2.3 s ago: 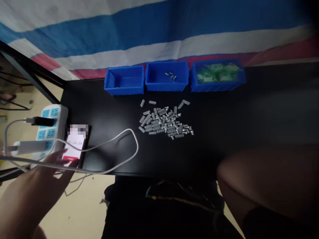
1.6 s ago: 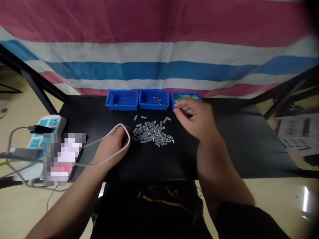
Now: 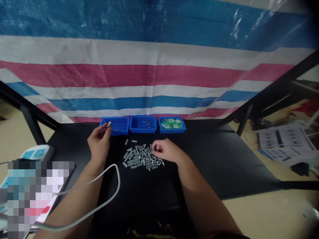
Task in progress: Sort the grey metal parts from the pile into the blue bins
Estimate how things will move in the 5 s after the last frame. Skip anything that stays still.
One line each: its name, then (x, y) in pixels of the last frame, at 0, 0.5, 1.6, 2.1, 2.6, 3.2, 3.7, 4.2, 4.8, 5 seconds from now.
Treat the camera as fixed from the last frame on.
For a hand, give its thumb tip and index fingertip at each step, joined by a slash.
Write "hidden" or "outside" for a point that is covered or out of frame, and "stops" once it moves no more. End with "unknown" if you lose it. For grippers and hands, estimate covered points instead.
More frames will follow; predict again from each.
grey metal cylinder: (109, 124) (118, 129) stops
left hand: (112, 128)/(107, 124) (113, 130)/(113, 128) (119, 133)/(116, 133) (119, 133)/(116, 130) (128, 149)/(129, 146) (130, 153)/(131, 149) stops
right hand: (154, 153)/(154, 152) (156, 152)/(155, 152) (156, 135)/(154, 129) (149, 150)/(147, 148) (150, 148)/(147, 149) (147, 142)/(143, 141) (150, 135)/(149, 127) (144, 146)/(143, 145) (149, 138)/(146, 136) (149, 136)/(147, 127)

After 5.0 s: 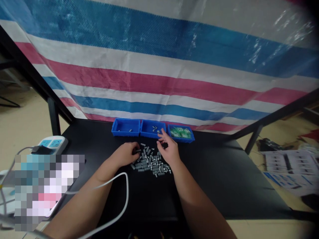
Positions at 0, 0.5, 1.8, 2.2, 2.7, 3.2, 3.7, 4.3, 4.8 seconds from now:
right hand: (160, 142)/(159, 132) (152, 151)/(152, 149) (159, 146)/(156, 145) (157, 154)/(153, 153) (161, 142)/(158, 142) (163, 141)/(160, 135) (162, 154)/(158, 154) (161, 152)/(159, 152) (161, 140)/(160, 136)

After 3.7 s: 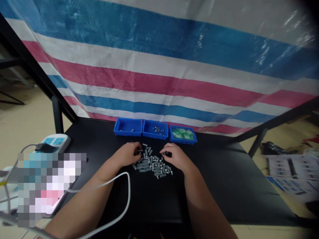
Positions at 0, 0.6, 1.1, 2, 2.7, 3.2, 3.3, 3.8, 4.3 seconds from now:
grey metal cylinder: hidden hidden hidden (139, 144) (127, 126) (126, 129) stops
left hand: (140, 155)/(141, 151) (138, 152)/(139, 152) (140, 153)/(141, 151) (140, 145)/(139, 145) (130, 129)/(126, 126) (137, 136)/(136, 135) (139, 142)/(139, 141) (139, 152)/(142, 148) (138, 151)/(142, 149)
right hand: (164, 155)/(160, 154) (163, 152)/(161, 153) (164, 141)/(162, 136) (163, 155)/(161, 154) (164, 159)/(162, 159) (164, 148)/(161, 147) (164, 146)/(161, 143) (164, 141)/(163, 133) (146, 152)/(143, 150)

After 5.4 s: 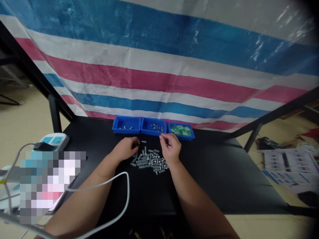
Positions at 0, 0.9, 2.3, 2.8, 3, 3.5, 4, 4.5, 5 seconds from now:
grey metal cylinder: hidden hidden (129, 128) (135, 122) (140, 124) stops
left hand: (137, 148)/(140, 145) (137, 147)/(140, 145) (128, 127)/(124, 128) (129, 127)/(124, 127) (135, 131)/(131, 131) (143, 140)/(140, 140) (138, 144)/(138, 142) stops
right hand: (162, 137)/(161, 135) (158, 151)/(155, 150) (166, 143)/(166, 144) (165, 146)/(164, 147) (161, 154)/(160, 155) (161, 154)/(160, 156) (160, 140)/(161, 141) (160, 139)/(159, 136) (159, 148)/(156, 148)

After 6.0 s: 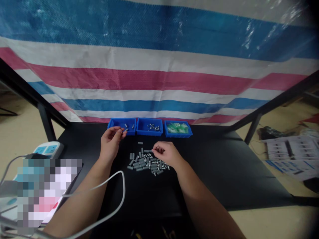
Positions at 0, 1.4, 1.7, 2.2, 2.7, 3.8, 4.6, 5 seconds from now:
left hand: (122, 130)/(120, 128) (127, 133)/(125, 132) (128, 133)/(127, 133) (140, 157)/(145, 150) (136, 154)/(141, 148) (124, 133)/(121, 128) (132, 141)/(132, 140) (132, 141)/(133, 140)
right hand: (153, 151)/(154, 152) (154, 144)/(151, 143) (150, 157)/(151, 157) (151, 154)/(150, 154) (156, 151)/(151, 151) (157, 153)/(155, 155) (151, 144)/(151, 141) (152, 144)/(150, 142)

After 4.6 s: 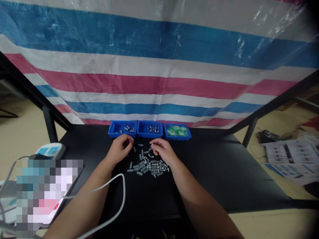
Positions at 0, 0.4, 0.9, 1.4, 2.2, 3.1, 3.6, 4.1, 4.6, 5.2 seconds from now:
grey metal cylinder: (141, 145) (141, 145) (141, 145) (141, 145) (141, 145) (141, 145) (141, 145) (141, 145) (129, 131) (126, 132)
grey metal cylinder: (135, 149) (135, 149) (135, 149) (135, 150) (120, 129) hidden hidden hidden hidden hidden
left hand: (132, 142)/(133, 141) (132, 143)/(133, 142) (134, 146)/(135, 144) (134, 152)/(138, 150) (125, 136)/(125, 133) (129, 142)/(131, 140) (133, 145)/(136, 144) (138, 149)/(141, 148) (127, 136)/(128, 134) (128, 138)/(129, 135)
right hand: (152, 145)/(151, 143) (152, 146)/(150, 144) (151, 156)/(148, 154) (150, 153)/(148, 152) (152, 144)/(151, 143) (152, 143)/(150, 141) (152, 157)/(150, 155) (152, 150)/(150, 152) (147, 156)/(144, 154) (154, 146)/(154, 146)

